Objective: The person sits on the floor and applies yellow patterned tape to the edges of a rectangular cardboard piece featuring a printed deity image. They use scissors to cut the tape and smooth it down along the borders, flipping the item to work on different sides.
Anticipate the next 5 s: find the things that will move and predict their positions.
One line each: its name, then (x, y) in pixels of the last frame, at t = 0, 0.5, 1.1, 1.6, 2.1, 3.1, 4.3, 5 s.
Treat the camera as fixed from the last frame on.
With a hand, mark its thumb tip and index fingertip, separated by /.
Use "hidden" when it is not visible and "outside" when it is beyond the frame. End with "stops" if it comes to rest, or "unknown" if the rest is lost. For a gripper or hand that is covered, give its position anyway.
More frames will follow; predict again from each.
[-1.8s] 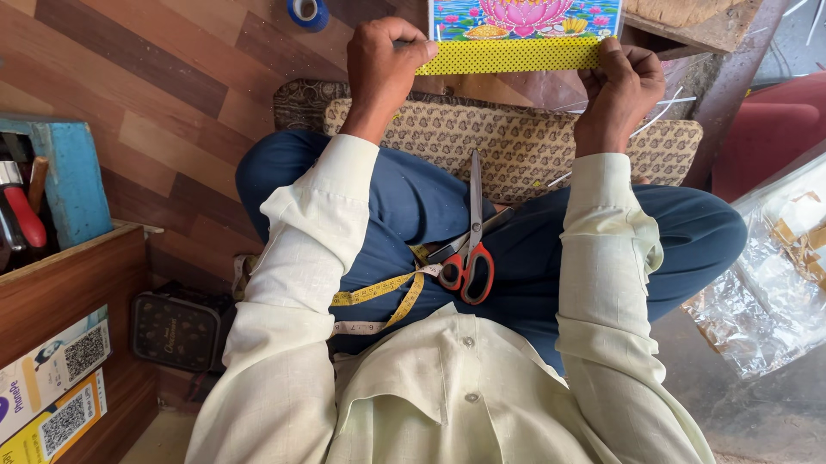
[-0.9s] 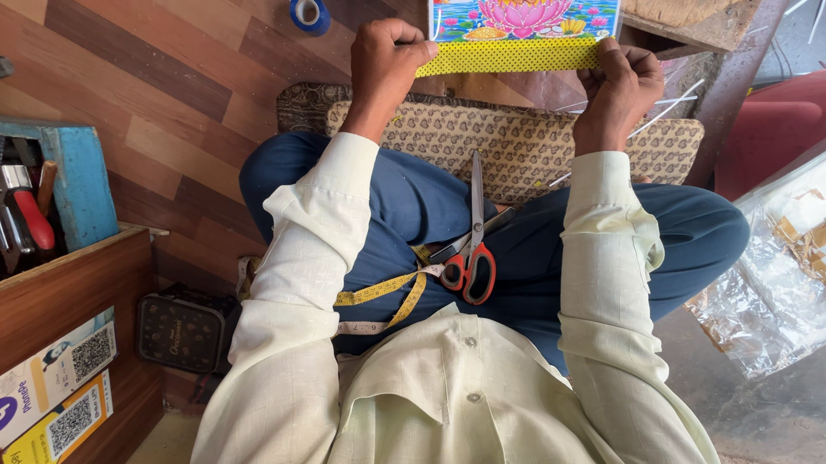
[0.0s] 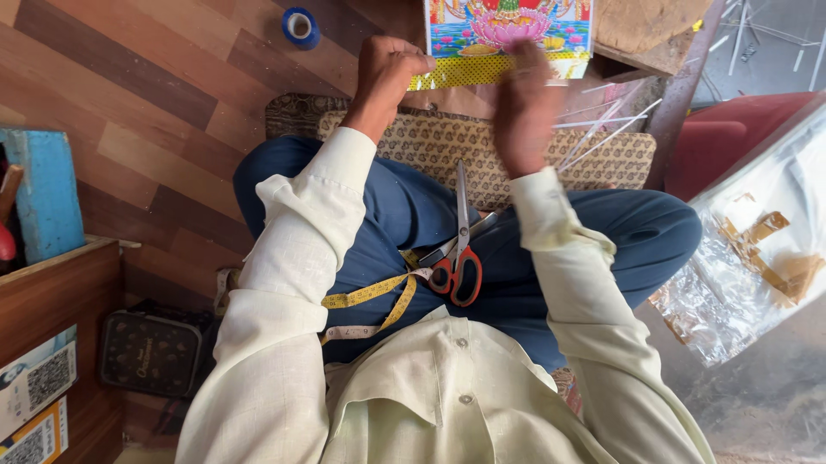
cardboard with printed deity image: (508, 28) (501, 30) (508, 42) (501, 40) (503, 39) (516, 40) (518, 42) outside
orange-handled scissors: (462, 241) (462, 241) (451, 251) (445, 246) (444, 184) (448, 147) (476, 188) (460, 168)
left hand: (430, 58)/(425, 59) (424, 63)/(419, 61) (433, 60)/(424, 15) (418, 55)/(432, 25) (413, 47)/(433, 15) (425, 53)/(445, 16) (427, 55)/(444, 19) outside
right hand: (509, 78)/(524, 41) (554, 97)/(572, 56) (426, 283)/(442, 274) (427, 282)/(446, 274) (440, 202)/(426, 193) (441, 162)/(434, 142) (465, 227)/(488, 196) (515, 45)/(502, 42)

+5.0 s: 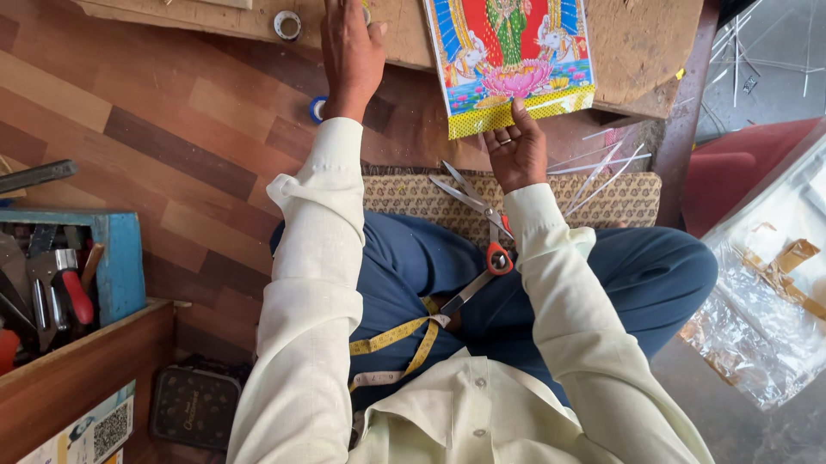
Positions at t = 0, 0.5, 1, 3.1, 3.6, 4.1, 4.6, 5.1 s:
cardboard with printed deity image: (508, 39) (509, 24) (643, 151) (657, 298) (663, 299) (674, 302) (666, 292) (679, 296)
left hand: (382, 22)/outside (446, 42)/(433, 25) (502, 88)/(512, 65) unknown
right hand: (522, 103)/(510, 100) (515, 89)/(518, 81) (697, 259)/(702, 230) (734, 363)/(739, 342) (735, 362)/(743, 341) (730, 358)/(733, 338) (727, 352)/(734, 333) (654, 310)/(771, 310)

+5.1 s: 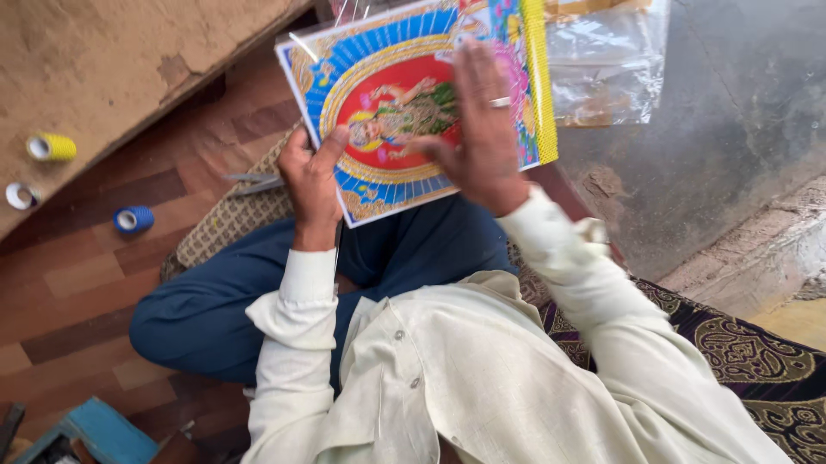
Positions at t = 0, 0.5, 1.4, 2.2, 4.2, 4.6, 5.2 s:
right hand: (420, 137)/(476, 50) (431, 61)/outside (527, 19)/outside outside unknown

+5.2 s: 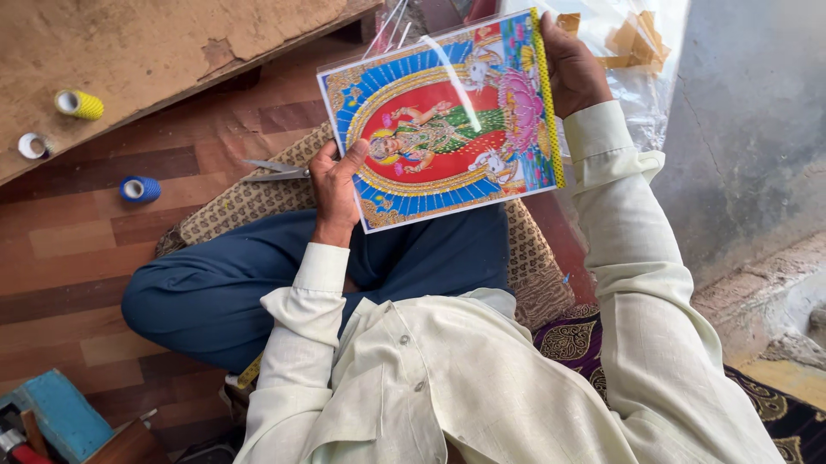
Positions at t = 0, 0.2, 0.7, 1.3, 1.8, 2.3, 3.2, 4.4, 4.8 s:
cardboard with printed deity image: (439, 126) (436, 126) (436, 127) (434, 127) (387, 98) (310, 71) (290, 171) (213, 30) (221, 35)
left hand: (361, 141)/(366, 133) (362, 141)/(365, 136) (358, 143)/(360, 132) (358, 146)/(358, 135) (304, 141)/(307, 125) (298, 164)/(332, 152) (296, 190)/(325, 179) (195, 110)/(199, 115) (193, 104)/(191, 104)
right hand: (550, 17)/(523, 26) (538, 44)/outside (472, 129)/(542, 79) (483, 86)/(538, 33) (488, 112)/(484, 84) (502, 137)/outside (76, 103)/outside (303, 26)/(306, 42) (296, 26)/(300, 30)

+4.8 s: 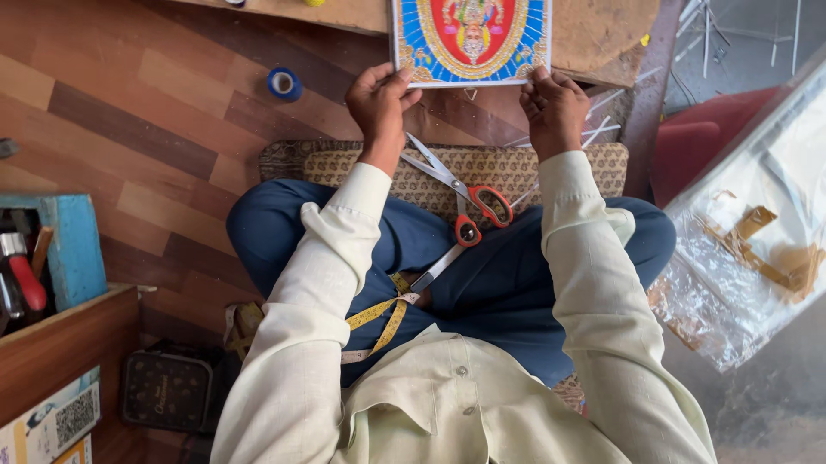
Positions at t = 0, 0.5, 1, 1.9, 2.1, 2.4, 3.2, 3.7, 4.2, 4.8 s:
cardboard with printed deity image: (471, 26) (470, 28) (472, 7) (470, 34) (470, 34) (470, 34) (467, 41) (467, 42) (468, 48) (473, 52)
yellow patterned tape roll: (314, 3) outside outside (460, 112) (459, 106) (453, 116) (366, 99) (370, 92) (373, 90) (380, 85)
left hand: (404, 69)/(399, 65) (403, 67)/(400, 63) (335, 4)/outside (462, 130)/(462, 116) (458, 126)/(456, 112) (465, 135)/(455, 123) (406, 102)/(369, 113) (398, 84)/(382, 74) (401, 81)/(386, 75) (405, 77)/(390, 76)
right hand: (541, 68)/(540, 72) (540, 65)/(534, 72) (537, 61)/(525, 72) (467, 133)/(468, 101) (471, 123)/(472, 101) (473, 117)/(471, 115) (543, 83)/(543, 93) (546, 73)/(546, 87) (547, 72)/(546, 86) (551, 68)/(552, 80)

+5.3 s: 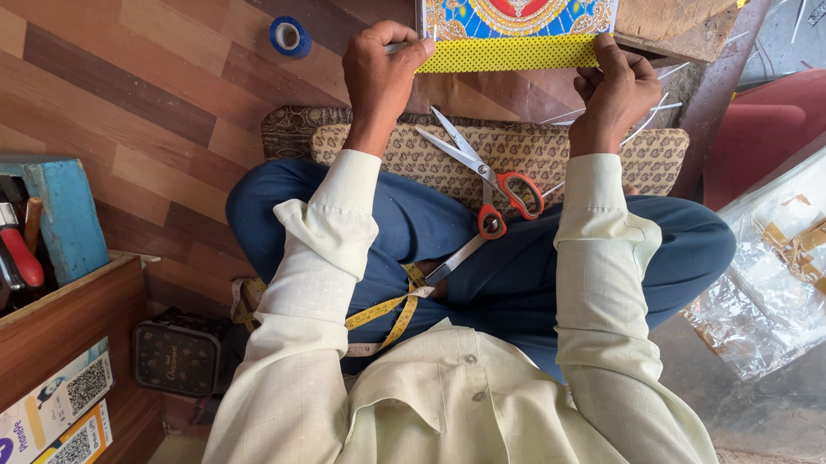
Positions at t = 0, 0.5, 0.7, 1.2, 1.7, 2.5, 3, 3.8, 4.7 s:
cardboard with printed deity image: (516, 18) (514, 18) (515, 16) (516, 3) (513, 8) outside (527, 10) (526, 27) (526, 32)
orange-handled scissors: (487, 173) (487, 173) (487, 173) (487, 173) (487, 173) (473, 181) (499, 185) (450, 149) (451, 156)
yellow patterned tape roll: (399, 50) (400, 49) (413, 64) (410, 70) (410, 68) (426, 52) hidden hidden hidden
left hand: (428, 41)/(418, 45) (427, 41)/(419, 46) (428, 42)/(423, 48) (431, 44)/(426, 50) (428, 45)/(424, 49) (441, 51)/(448, 18) (431, 44)/(450, 4) (424, 53)/(446, 8) (427, 54)/(445, 7)
right hand: (610, 37)/(608, 53) (607, 40)/(608, 48) (607, 40)/(610, 38) (557, 49)/(576, 21) (543, 91)/(586, 29) (480, 218)/(500, 186) (509, 211)/(480, 198) (440, 177)/(433, 156) (440, 186)/(437, 156)

